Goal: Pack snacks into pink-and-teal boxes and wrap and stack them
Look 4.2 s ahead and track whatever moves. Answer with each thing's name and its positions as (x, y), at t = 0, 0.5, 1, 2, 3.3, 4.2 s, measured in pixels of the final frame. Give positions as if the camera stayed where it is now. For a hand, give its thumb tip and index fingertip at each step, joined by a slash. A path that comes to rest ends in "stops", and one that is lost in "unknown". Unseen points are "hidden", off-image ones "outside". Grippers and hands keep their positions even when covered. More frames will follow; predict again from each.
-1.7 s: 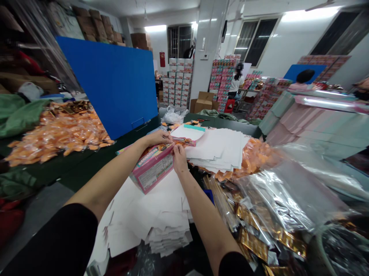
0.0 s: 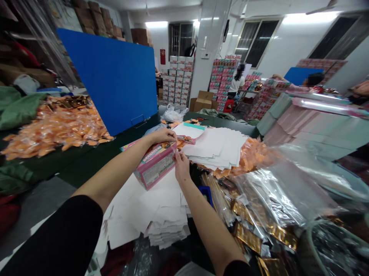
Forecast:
pink-and-teal snack box: (156, 164) (157, 163) (158, 164) (152, 159) (150, 156) (163, 171)
left hand: (177, 142)/(175, 142) (178, 142)/(176, 142) (176, 143)/(176, 143) (139, 167)/(142, 182) (129, 162)/(127, 172) (138, 204)/(138, 214)
right hand: (177, 150)/(176, 154) (139, 268)/(139, 264) (173, 135)/(178, 143) (171, 141)/(178, 147) (171, 150)/(175, 155) (185, 181)/(189, 183)

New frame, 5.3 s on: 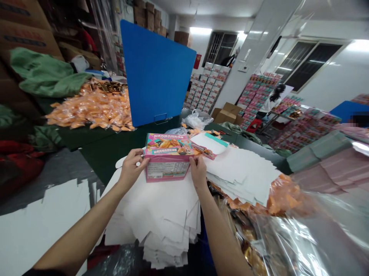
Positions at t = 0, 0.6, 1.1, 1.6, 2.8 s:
pink-and-teal snack box: (168, 156) (168, 156) (166, 154) (166, 159) (147, 206)
left hand: (147, 158)/(141, 167) (158, 159)/(155, 138) (160, 156)/(164, 141) (147, 156)/(146, 143) (138, 220)/(134, 215)
right hand: (191, 156)/(194, 163) (184, 158)/(193, 144) (183, 156)/(188, 138) (184, 153)/(182, 153) (165, 273)/(161, 244)

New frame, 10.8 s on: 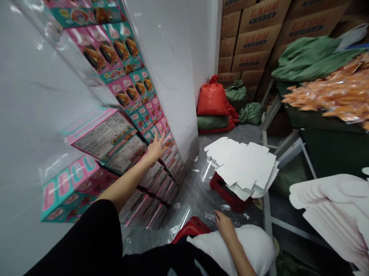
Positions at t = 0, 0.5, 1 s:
left hand: (167, 146)/(162, 132) (169, 164)/(170, 154) (173, 172)/(174, 162)
right hand: (218, 215)/(213, 210) (217, 216)/(214, 210) (231, 229)/(228, 220)

